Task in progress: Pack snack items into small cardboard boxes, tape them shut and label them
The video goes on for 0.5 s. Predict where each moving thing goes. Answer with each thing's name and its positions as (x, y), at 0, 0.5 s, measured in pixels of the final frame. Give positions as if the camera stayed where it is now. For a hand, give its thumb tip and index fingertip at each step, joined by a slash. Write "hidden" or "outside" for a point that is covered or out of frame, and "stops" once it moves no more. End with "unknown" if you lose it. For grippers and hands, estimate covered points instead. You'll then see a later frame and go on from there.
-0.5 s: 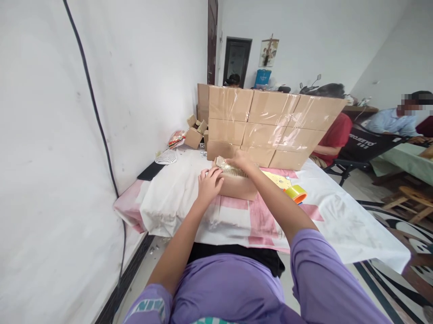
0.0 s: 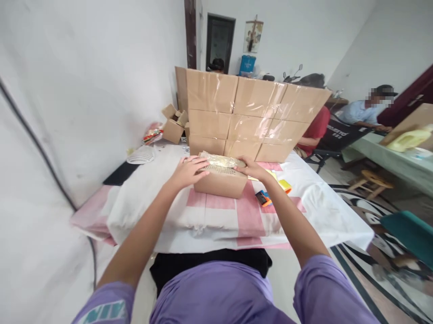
right hand: (235, 167)/(236, 161) (274, 163)/(272, 162)

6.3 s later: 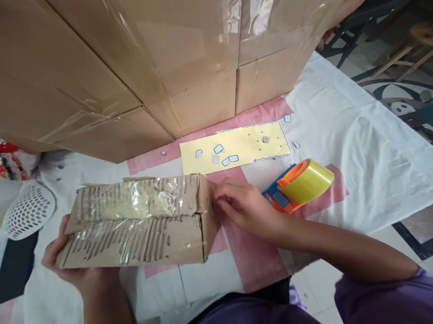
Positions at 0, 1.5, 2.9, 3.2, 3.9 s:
small cardboard box with torn striped top: (139, 222) hidden (134, 207) hidden outside
right hand: (222, 199)/(218, 207) (214, 208)/(200, 202) (203, 256)/(199, 183) (231, 229)/(293, 110) (363, 113)/(430, 85)

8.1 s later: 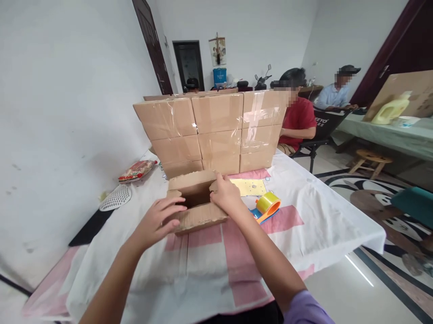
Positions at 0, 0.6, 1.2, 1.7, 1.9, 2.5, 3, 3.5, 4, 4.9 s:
small cardboard box with yellowish taped flaps: (196, 202) (190, 207) (190, 201) (188, 202) (188, 202) (188, 202) (182, 201) (178, 197) (181, 187) (189, 185)
red and clear snack bag: (137, 171) (137, 171) (128, 162) (128, 154) (164, 172) (188, 189) (187, 196) (181, 196) (181, 196) hidden
left hand: (181, 218)/(187, 212) (145, 204)/(152, 207) (114, 159)/(115, 163) (107, 147)/(104, 147) (128, 154)/(130, 162) (157, 189)/(157, 193) (169, 213)/(177, 198) (131, 223)/(134, 198) (158, 200)/(155, 193) (187, 210)/(188, 190)
right hand: (213, 192)/(215, 172) (218, 190)/(216, 189) (225, 187)/(218, 186) (225, 185)/(221, 180) (213, 176)/(213, 161) (199, 185)/(191, 175) (199, 197)/(190, 189) (216, 199)/(207, 187) (210, 194)/(204, 183) (208, 196)/(205, 183)

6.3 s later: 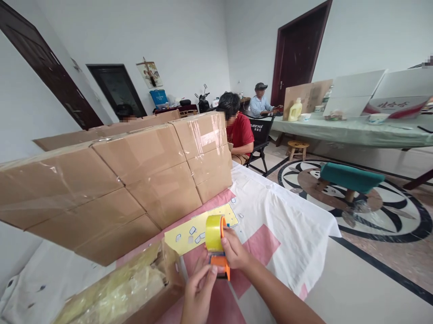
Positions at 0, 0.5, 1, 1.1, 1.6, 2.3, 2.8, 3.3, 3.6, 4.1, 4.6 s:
orange and blue tape dispenser: (217, 245) (220, 237) (224, 234) (224, 236) (226, 238) (227, 241) (229, 239) (230, 242) stops
strip of clear tape: hidden (217, 277) (220, 292) (221, 295) (221, 285) (221, 281) (222, 281) (223, 280) (224, 283) stops
left hand: (215, 267)/(222, 269) (215, 276)/(222, 291) (218, 282)/(225, 293) (218, 281)/(224, 294) (220, 272)/(223, 293) (221, 269)/(223, 289) unknown
right hand: (223, 239)/(212, 246) (228, 232)/(219, 240) (230, 219)/(224, 221) (227, 221)/(223, 223) (229, 225)/(224, 229) (230, 224)/(225, 228) (234, 221)/(228, 223) stops

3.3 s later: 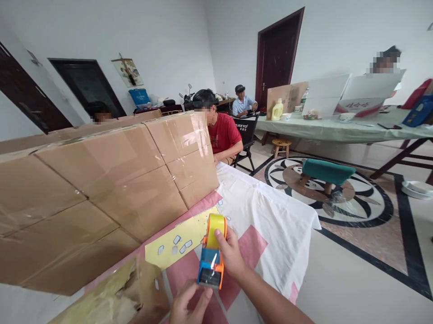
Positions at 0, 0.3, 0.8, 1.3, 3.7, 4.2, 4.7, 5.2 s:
orange and blue tape dispenser: (213, 250) (214, 250) (213, 251) (213, 252) (214, 241) (214, 242) (215, 242) (216, 250)
strip of clear tape: (208, 293) (209, 296) (207, 297) (208, 297) hidden hidden outside outside
left hand: (209, 285)/(211, 292) (206, 284)/(204, 307) (205, 281)/(201, 305) (209, 287)/(207, 297) unknown
right hand: (216, 228)/(210, 230) (217, 227)/(210, 229) (217, 225)/(211, 231) (217, 225)/(210, 232) (223, 220)/(221, 228) (223, 220)/(221, 228) (225, 220)/(225, 225) (228, 231)/(229, 229)

